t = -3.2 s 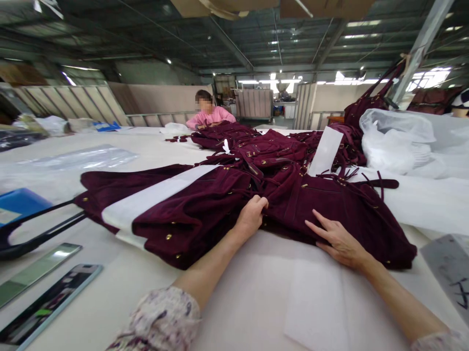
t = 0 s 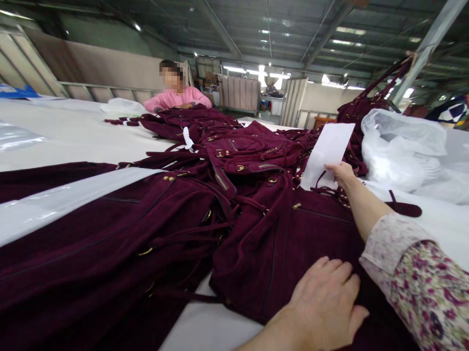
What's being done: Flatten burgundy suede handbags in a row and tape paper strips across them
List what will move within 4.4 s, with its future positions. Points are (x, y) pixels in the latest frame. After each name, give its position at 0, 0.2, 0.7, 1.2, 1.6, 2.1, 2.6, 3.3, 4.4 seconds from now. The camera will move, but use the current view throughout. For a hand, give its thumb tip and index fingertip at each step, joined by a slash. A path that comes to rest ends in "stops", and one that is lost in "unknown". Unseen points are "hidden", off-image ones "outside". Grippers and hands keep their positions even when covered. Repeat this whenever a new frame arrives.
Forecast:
burgundy suede handbag: (308, 244) (319, 251) (356, 312) stops
white paper strip: (327, 156) (339, 149) (336, 245) (341, 258) (352, 282) (358, 308) (369, 328) (376, 346) (354, 300)
left hand: (371, 315)/(361, 283) (368, 316)/(349, 298) (347, 310)/(357, 293) (335, 308)/(330, 308) (334, 320)/(330, 315) outside/(339, 340) outside/(330, 343) unknown
right hand: (324, 163)/(327, 162) (336, 166)/(332, 167) (349, 264)/(333, 246) (356, 279)/(334, 267) (362, 345)/(342, 304) outside outside outside (367, 341)/(354, 331)

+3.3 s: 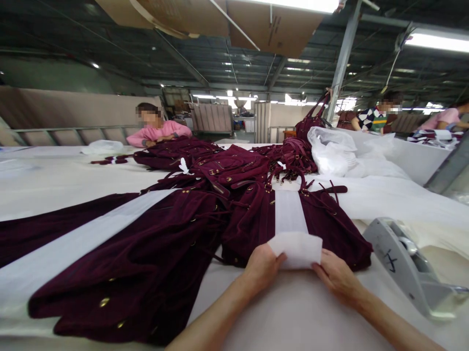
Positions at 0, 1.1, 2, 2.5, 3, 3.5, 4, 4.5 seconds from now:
white paper strip: (292, 229) (290, 225) (290, 212) (290, 211) (290, 212) (288, 218) stops
piece of clear tape: hidden hidden hidden hidden (452, 281) (329, 247) (296, 212) (295, 214)
right hand: (317, 265)/(309, 263) (309, 251)/(304, 250) (372, 215)/(374, 212) (415, 244)/(424, 254) (463, 288)/outside (332, 240)/(333, 245) (297, 210)/(299, 213) (297, 212)/(298, 213)

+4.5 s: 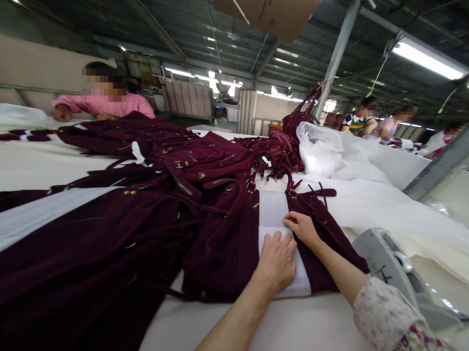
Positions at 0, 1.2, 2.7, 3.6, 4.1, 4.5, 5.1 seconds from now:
burgundy suede handbag: (270, 242) (270, 242) (270, 242) (270, 242) (270, 242) (270, 242) (286, 266)
white paper strip: (277, 231) (279, 227) (280, 237) (280, 241) (278, 245) (279, 251) (283, 256)
piece of clear tape: hidden hidden (358, 299) (262, 230) (262, 225) hidden hidden
left hand: (295, 259)/(293, 251) (293, 251)/(295, 247) (286, 263)/(279, 256) (287, 267)/(278, 255) (286, 268)/(277, 253) (286, 269)/(276, 254) (190, 244)/(196, 241)
right hand: (286, 220)/(286, 221) (373, 211)/(370, 216) (360, 297)/(357, 301) (262, 220)/(263, 225) (263, 215)/(268, 213) (260, 223)/(265, 215) (225, 302)/(230, 261)

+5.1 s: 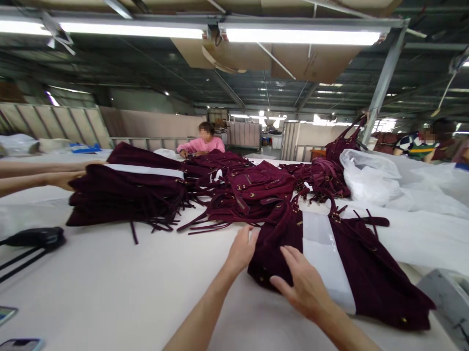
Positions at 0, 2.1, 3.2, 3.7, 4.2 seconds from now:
burgundy suede handbag: (326, 261) (340, 276) hidden (329, 301) (315, 276)
left hand: (257, 232)/(259, 232) (285, 228)/(281, 227) unknown
right hand: (279, 275)/(282, 250) (281, 326)/(261, 292) unknown

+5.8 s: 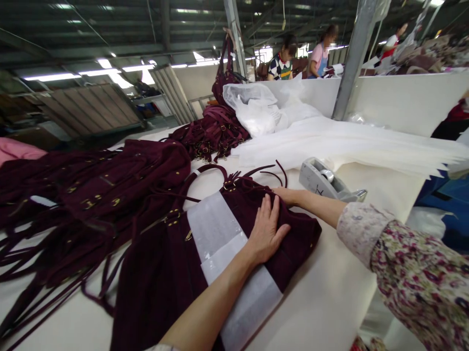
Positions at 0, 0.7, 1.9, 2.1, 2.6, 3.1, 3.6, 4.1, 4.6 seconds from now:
burgundy suede handbag: (220, 258) (219, 251) (220, 260) (223, 261) (222, 258) (223, 259) (222, 263) (223, 272) (224, 271)
left hand: (288, 226)/(279, 198) (286, 224)/(282, 197) (290, 228)/(285, 196) (294, 230)/(291, 199) (303, 235)/(308, 212) (306, 238)/(309, 222) (304, 265)/(317, 220) (312, 252)/(317, 240) (321, 270)/(323, 239)
right hand: (269, 206)/(264, 204) (289, 223)/(284, 214) (293, 225)/(285, 209) (314, 235)/(303, 230) (318, 236)/(316, 225) (317, 236)/(317, 235) (319, 234)/(314, 234) (313, 240)/(309, 229) (252, 195)/(243, 177)

